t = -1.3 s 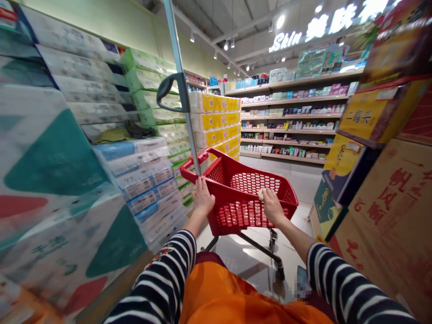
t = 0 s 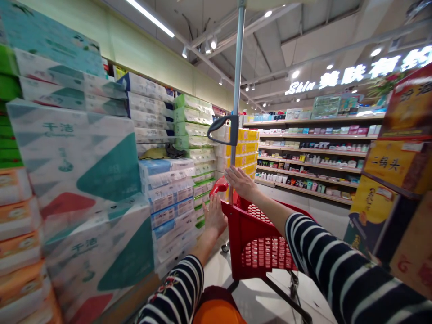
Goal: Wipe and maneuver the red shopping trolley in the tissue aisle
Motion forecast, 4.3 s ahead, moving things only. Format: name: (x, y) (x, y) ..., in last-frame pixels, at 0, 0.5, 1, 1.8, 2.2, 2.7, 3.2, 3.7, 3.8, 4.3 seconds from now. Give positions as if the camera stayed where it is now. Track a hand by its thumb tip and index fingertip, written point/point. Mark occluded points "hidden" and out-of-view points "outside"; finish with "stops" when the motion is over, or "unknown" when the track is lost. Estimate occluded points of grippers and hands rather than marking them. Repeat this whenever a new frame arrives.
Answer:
small white wipe: (229, 174) (227, 166) (227, 167) (222, 184) (220, 203) (225, 222) (230, 247) (238, 229) (241, 237) (248, 226)
left hand: (223, 215)/(219, 197) (223, 211)/(216, 194) (224, 209)/(216, 191) (222, 215)/(216, 199) (219, 230)/(213, 213) (221, 240)/(216, 222) (220, 253)/(218, 230) (230, 253)/(228, 230) (231, 255)/(229, 232) (242, 253)/(241, 229)
right hand: (233, 182)/(224, 176) (230, 176)/(223, 168) (230, 177)/(223, 169) (226, 193)/(219, 185) (226, 215)/(217, 208) (230, 233)/(221, 228) (233, 252)/(226, 246) (245, 240)/(235, 232) (245, 248)/(237, 239) (253, 239)/(245, 229)

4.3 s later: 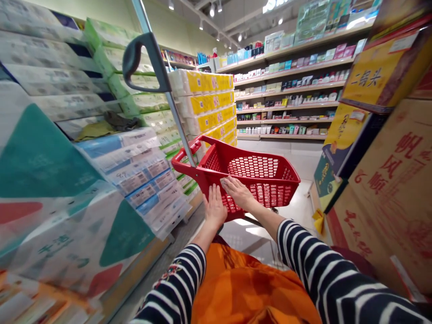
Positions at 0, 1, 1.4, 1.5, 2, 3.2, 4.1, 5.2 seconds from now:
small white wipe: (225, 182) (247, 196) (255, 185) (256, 189) (270, 183) (284, 192) (267, 182) (247, 198)
left hand: (222, 206)/(218, 186) (236, 212)/(235, 193) (249, 207)/(248, 188) (251, 208)/(250, 189) (259, 205)/(260, 187) (272, 206)/(273, 188) (256, 201)/(256, 184) (233, 205)/(233, 190)
right hand: (231, 192)/(222, 185) (248, 204)/(241, 197) (259, 194)/(251, 186) (260, 200)/(252, 193) (274, 192)/(267, 183) (290, 200)/(283, 188) (273, 191)/(266, 182) (249, 204)/(241, 197)

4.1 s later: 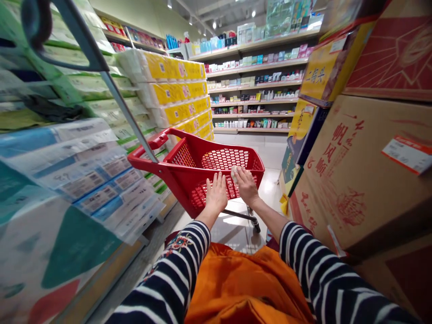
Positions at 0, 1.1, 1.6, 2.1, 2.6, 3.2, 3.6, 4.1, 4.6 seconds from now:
small white wipe: (235, 174) (218, 190) (202, 189) (187, 173) (172, 182) (178, 199) (160, 173) (175, 170) (199, 186)
left hand: (224, 193)/(225, 176) (203, 199)/(203, 184) (191, 199)/(190, 183) (177, 199)/(176, 181) (171, 198)/(166, 182) (161, 201)/(153, 184) (163, 193)/(156, 176) (171, 189)/(167, 172) (189, 197)/(187, 178)
right hand: (240, 182)/(234, 173) (219, 197)/(212, 190) (207, 197)/(199, 192) (194, 181)/(183, 175) (179, 189)/(168, 185) (180, 203)/(173, 202) (168, 181)/(157, 175) (184, 179)/(172, 172) (201, 192)/(194, 186)

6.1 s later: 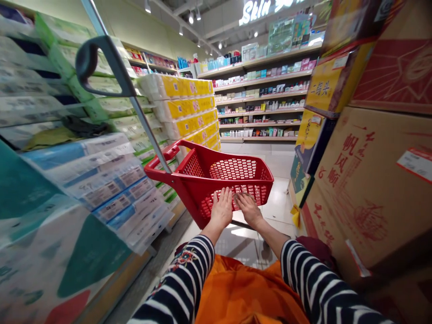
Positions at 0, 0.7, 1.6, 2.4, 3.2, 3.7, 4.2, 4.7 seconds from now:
small white wipe: (238, 197) (247, 192) (257, 197) (228, 179) (237, 180) (233, 179) (249, 179) (234, 179)
left hand: (229, 206)/(231, 190) (241, 206)/(242, 190) (250, 208)/(252, 192) (223, 192)/(223, 178) unknown
right hand: (242, 204)/(234, 197) (250, 202)/(244, 194) (262, 206)/(256, 195) (233, 186)/(228, 179) (243, 184)/(236, 177) (238, 183)/(232, 176) (249, 180)/(246, 176) (238, 180)/(233, 175)

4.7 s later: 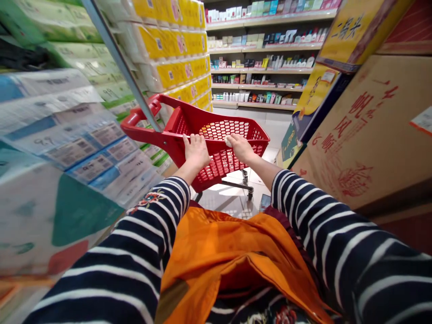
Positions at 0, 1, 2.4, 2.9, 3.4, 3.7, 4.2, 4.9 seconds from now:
red shopping trolley: (209, 144) (229, 141) (230, 134) stops
small white wipe: (228, 141) (228, 132) (204, 135) (207, 157) (206, 153) (206, 151) (208, 160) (204, 155)
left hand: (211, 154)/(202, 135) (182, 144)/(175, 120) (193, 170)/(191, 150) (196, 163)/(195, 142) (194, 170)/(199, 151) (195, 167)/(200, 146) (195, 168)/(202, 150) (194, 157)/(196, 137)
right hand: (233, 143)/(227, 138) (232, 137)/(225, 132) (213, 147)/(201, 137) (212, 163)/(201, 157) (210, 163)/(201, 157) (212, 160)/(201, 153) (213, 166)/(204, 161) (212, 161)/(201, 155)

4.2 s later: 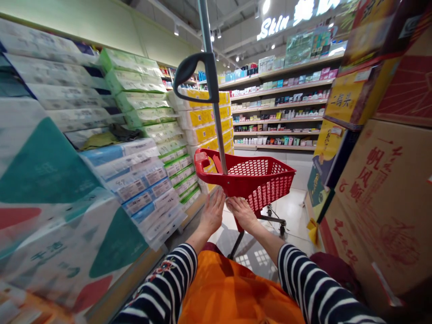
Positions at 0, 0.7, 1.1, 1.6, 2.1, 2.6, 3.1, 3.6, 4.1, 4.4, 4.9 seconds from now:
red shopping trolley: (250, 183) (250, 183) (250, 183) (250, 183) (250, 183) (250, 183) (247, 187) (249, 183) (254, 181) (256, 184) (259, 187)
small white wipe: (229, 202) (227, 197) (226, 185) (216, 159) (215, 139) (215, 122) (223, 160) (254, 169) (272, 168) (274, 165) (274, 165)
left hand: (218, 210)/(225, 194) (218, 200)/(221, 183) (213, 189)/(210, 169) (218, 188)/(212, 172) (218, 184)/(212, 166) (215, 176)/(207, 160) (212, 184)/(213, 175) (253, 184)/(247, 175) (262, 178)/(257, 169) (263, 177)/(254, 165) (256, 176)/(247, 165)
right hand: (234, 209)/(226, 203) (233, 204)/(224, 198) (231, 191)/(223, 183) (223, 164)/(211, 159) (224, 147)/(210, 141) (224, 132)/(209, 124) (231, 168)/(218, 162) (258, 179)/(248, 172) (271, 178)/(266, 167) (278, 174)/(270, 164) (279, 171)/(274, 160)

